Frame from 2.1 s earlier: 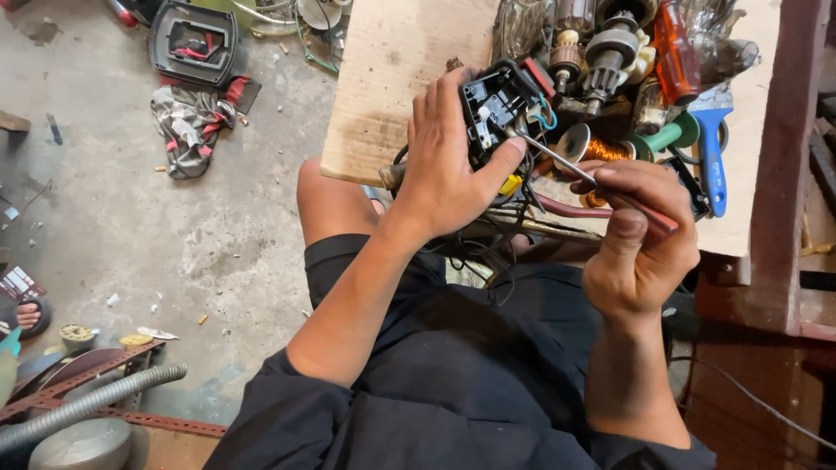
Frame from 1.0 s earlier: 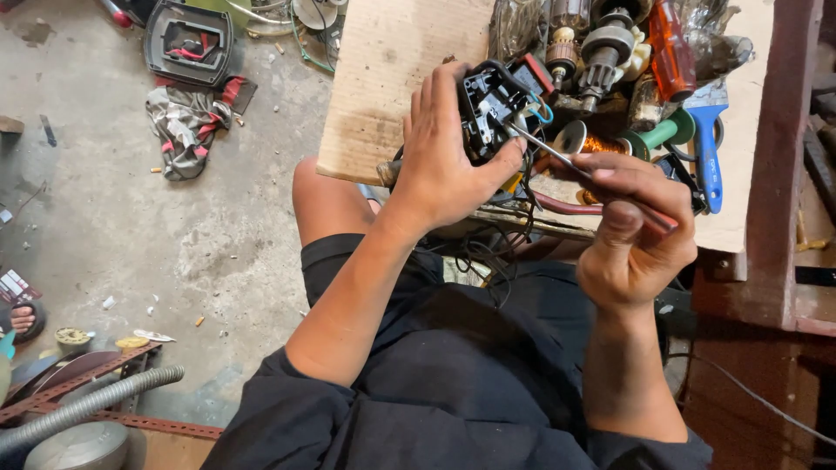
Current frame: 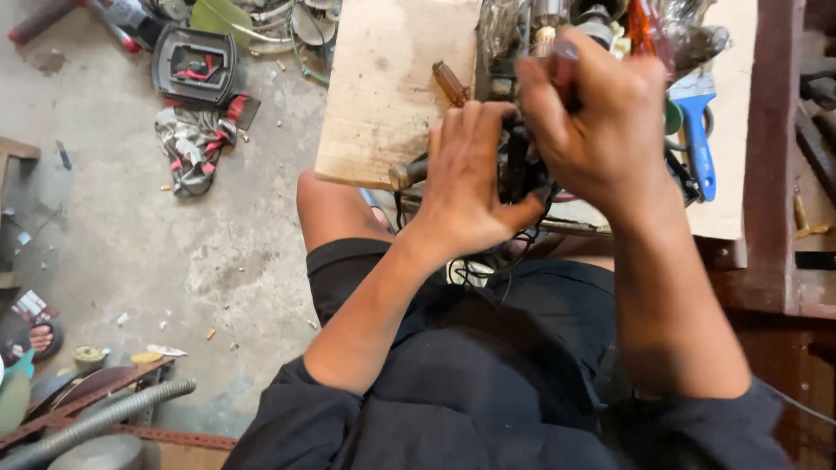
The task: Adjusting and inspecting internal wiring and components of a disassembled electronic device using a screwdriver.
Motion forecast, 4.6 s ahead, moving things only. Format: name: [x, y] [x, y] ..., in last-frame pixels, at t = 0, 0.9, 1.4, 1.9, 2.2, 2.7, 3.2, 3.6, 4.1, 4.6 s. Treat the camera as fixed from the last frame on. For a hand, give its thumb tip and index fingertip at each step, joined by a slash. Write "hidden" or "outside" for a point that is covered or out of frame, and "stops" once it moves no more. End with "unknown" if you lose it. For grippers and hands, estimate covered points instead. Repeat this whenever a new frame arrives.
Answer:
red-handled screwdriver: [564, 72] [600, 194] [596, 185] [604, 185] [597, 186] [599, 188] [593, 191] [591, 163] [589, 112] [540, 89]
open black switch housing on pump body: [512, 154] [505, 126] [500, 125] [502, 121] [500, 120] [503, 120] [503, 121] [496, 111] [490, 109] [485, 110]
left hand: [536, 193]/[514, 121] [526, 160]/[488, 93] [520, 159]/[485, 90] [522, 156]/[484, 92] [520, 155]/[484, 89] [522, 155]/[485, 90] [522, 154]/[488, 89] [516, 143]/[480, 81] [509, 138]/[475, 92] [496, 137]/[469, 91]
right hand: [528, 59]/[563, 98] [647, 221]/[624, 192] [647, 213]/[625, 187] [652, 210]/[631, 185] [639, 216]/[618, 191] [642, 219]/[618, 194] [634, 220]/[606, 194] [633, 161]/[608, 156] [594, 84]/[584, 90] [565, 26]/[539, 98]

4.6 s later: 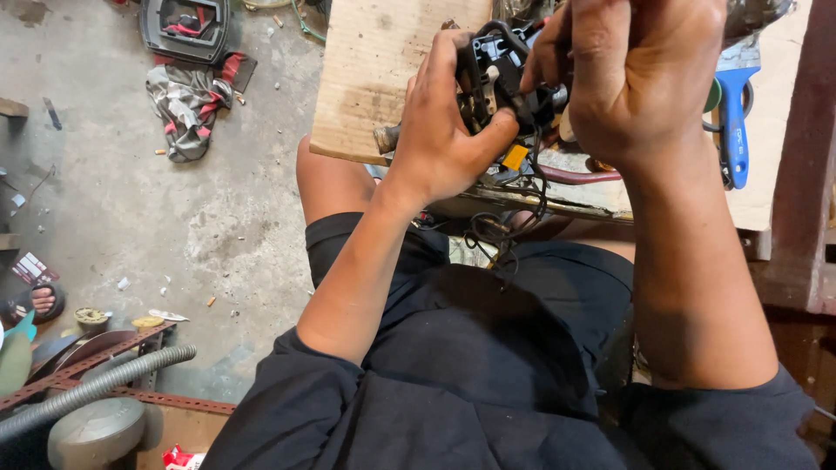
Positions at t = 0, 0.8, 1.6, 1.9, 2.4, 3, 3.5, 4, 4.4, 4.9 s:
red-handled screwdriver: [564, 55] [698, 25] [593, 237] [550, 261] [573, 261] [647, 214] [616, 210] [609, 199] [611, 209] [567, 232]
black wire harness with yellow capacitor: [515, 193] [515, 193] [515, 193] [535, 218] [525, 226] [526, 197] [533, 202] [529, 198] [531, 202] [519, 201]
left hand: [507, 111]/[479, 55] [504, 98]/[478, 42] [517, 144]/[460, 73] [558, 225]/[558, 213] [547, 223]/[548, 199] [518, 206]/[520, 177] [513, 187]/[517, 177] [515, 191]/[513, 166] [510, 191]/[510, 170] [517, 203]/[527, 169]
right hand: outside/[561, 66] outside/[629, 55] [563, 236]/[580, 237] [536, 249]/[535, 260] [529, 261]/[542, 251] [604, 189]/[601, 154] [575, 192]/[570, 183] [576, 186]/[568, 176] [576, 203]/[573, 198] [525, 222]/[534, 198]

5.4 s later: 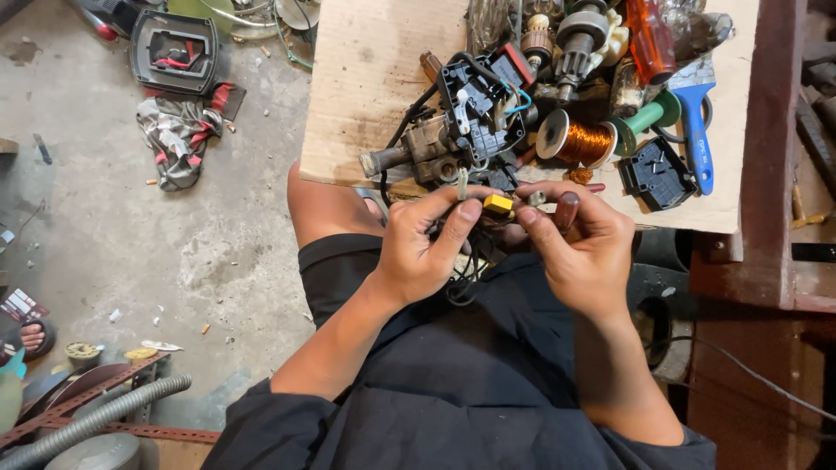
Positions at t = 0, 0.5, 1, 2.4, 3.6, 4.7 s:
red-handled screwdriver: [564, 215] [578, 202] [591, 194] [583, 206] [601, 216] [677, 103]
black wire harness with yellow capacitor: [490, 227] [499, 221] [507, 218] [513, 208] [526, 220] [553, 54]
left hand: [472, 204]/[491, 197] [473, 197]/[489, 195] [475, 194]/[476, 196] [481, 193]/[486, 178] [492, 228]/[496, 196] [386, 96]/[383, 71]
right hand: [518, 207]/[519, 192] [542, 199]/[534, 188] [556, 190]/[553, 178] [543, 197]/[540, 176] [561, 199]/[561, 183] [607, 69]/[635, 72]

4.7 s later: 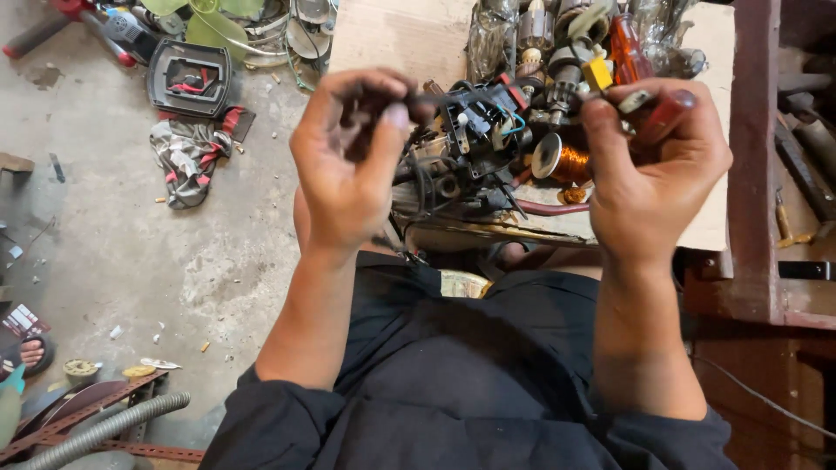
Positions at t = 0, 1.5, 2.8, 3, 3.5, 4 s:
red-handled screwdriver: [660, 124] [558, 190] [562, 184] [587, 137] [585, 118] [567, 159]
black wire harness with yellow capacitor: [549, 81] [453, 65] stops
left hand: [401, 115]/[399, 94] [514, 170]/[454, 74] [516, 183]/[462, 94] [516, 185]/[461, 95] [523, 194]/[473, 99] [497, 144]/[465, 85]
right hand: [597, 95]/[622, 97] [575, 216]/[573, 187] [559, 192]/[553, 171] [605, 120]/[583, 119] [612, 88]/[585, 100] [558, 162]/[565, 137]

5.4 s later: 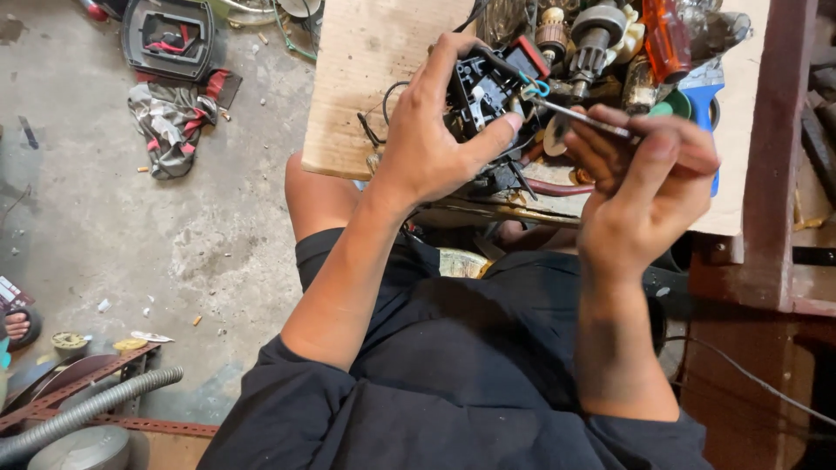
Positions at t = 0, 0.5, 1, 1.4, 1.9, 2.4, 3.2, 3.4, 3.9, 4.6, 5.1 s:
red-handled screwdriver: [620, 133] [633, 98] [628, 118] [587, 157] [626, 122] [642, 85] [609, 148] [596, 156] [614, 124] [593, 155] [529, 182]
left hand: [515, 117]/[484, 55] [513, 122]/[483, 58] [518, 110]/[482, 57] [517, 111]/[486, 51] [515, 122]/[472, 41] [513, 123]/[476, 45] [503, 112]/[468, 52] [503, 110]/[467, 45] [492, 125]/[468, 63] [505, 114]/[472, 58] [497, 116]/[469, 60]
right hand: [659, 139]/[639, 127] [686, 78]/[659, 83] [665, 113]/[644, 105] [603, 175]/[595, 159] [674, 106]/[639, 110] [687, 48]/[641, 68] [641, 153]/[626, 141] [616, 172]/[611, 154] [660, 114]/[631, 113] [626, 160]/[607, 142] [526, 195]/[521, 174]

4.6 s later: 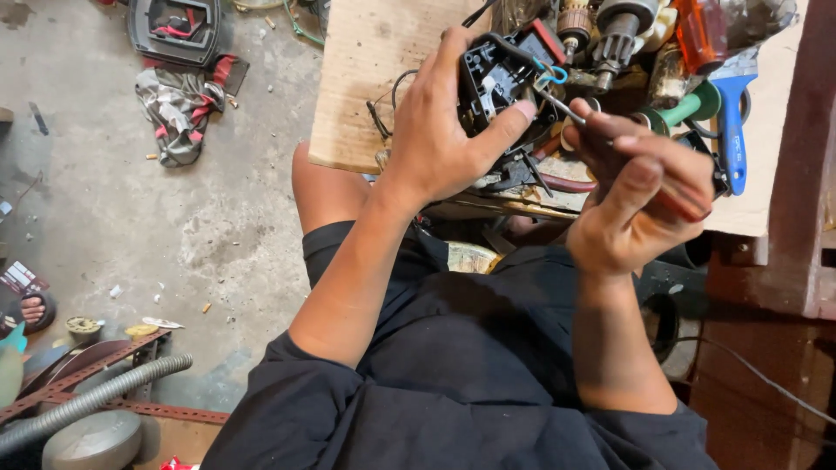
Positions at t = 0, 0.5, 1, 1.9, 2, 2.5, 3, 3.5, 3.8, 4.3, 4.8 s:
red-handled screwdriver: [620, 150] [548, 179] [582, 164] [629, 134] [649, 117] [667, 94] [670, 59] [622, 64] [668, 120] [583, 182] [493, 224]
open black switch housing on pump body: [503, 86] [505, 81] [504, 82] [508, 90] [508, 89] [504, 88] [505, 88] [517, 99] [506, 86] stops
left hand: [524, 105]/[490, 42] [515, 106]/[486, 45] [525, 102]/[485, 26] [507, 114]/[489, 19] [511, 114]/[489, 22] [515, 121]/[490, 24] [514, 120]/[482, 24] [521, 130]/[499, 62] [511, 116]/[492, 64] [509, 113]/[492, 53] [487, 81]/[492, 57]
right hand: [658, 157]/[636, 136] [545, 193]/[541, 170] [584, 179]/[574, 159] [651, 126]/[615, 124] [683, 103]/[634, 113] [712, 65]/[665, 86] [702, 21]/[653, 52] outside/[630, 19] [726, 77]/[660, 104] [566, 203]/[562, 182] [486, 220]/[474, 180]

